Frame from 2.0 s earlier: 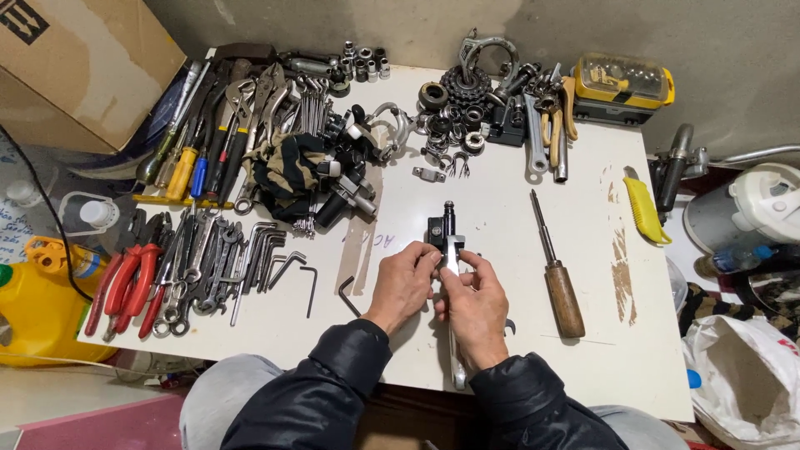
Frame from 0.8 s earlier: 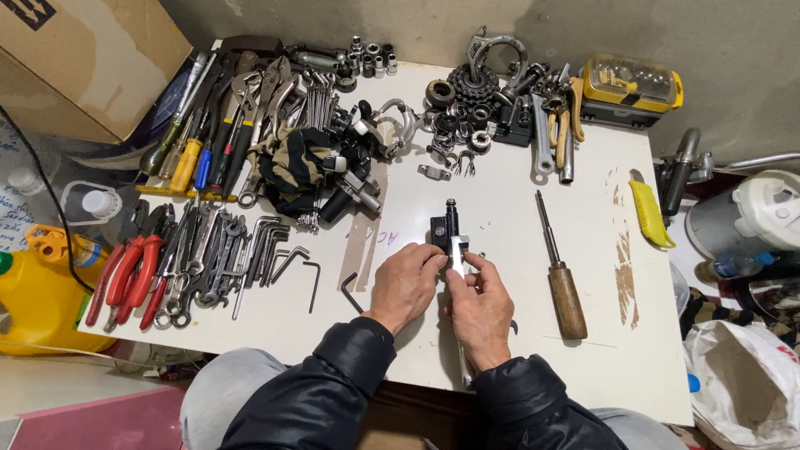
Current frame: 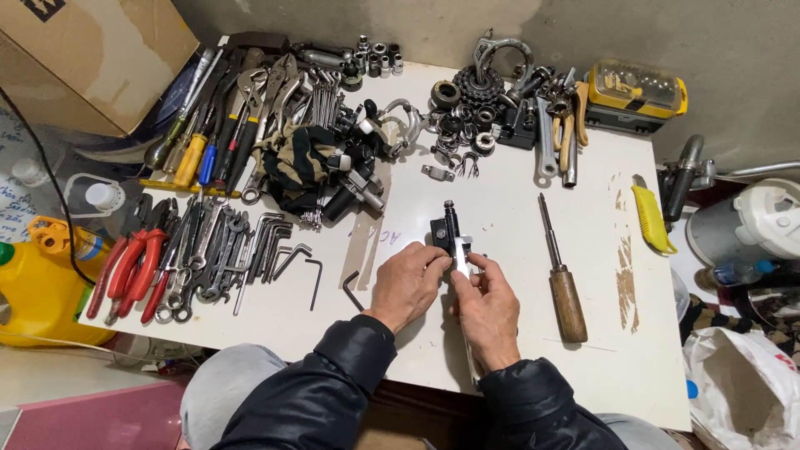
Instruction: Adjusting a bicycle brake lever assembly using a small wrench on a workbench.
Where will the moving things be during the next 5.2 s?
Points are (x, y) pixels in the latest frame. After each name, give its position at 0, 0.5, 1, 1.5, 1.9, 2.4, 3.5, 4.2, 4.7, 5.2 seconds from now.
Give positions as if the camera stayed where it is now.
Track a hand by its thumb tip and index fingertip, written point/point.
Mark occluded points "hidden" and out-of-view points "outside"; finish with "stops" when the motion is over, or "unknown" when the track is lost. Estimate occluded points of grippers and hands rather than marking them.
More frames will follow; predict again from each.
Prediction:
left hand: (447, 257)/(446, 258) (446, 259)/(443, 261) (442, 255)/(443, 261) (436, 249)/(439, 268) (446, 260)/(443, 249) (447, 259)/(442, 250) (432, 249)/(437, 261) (429, 248)/(434, 268) stops

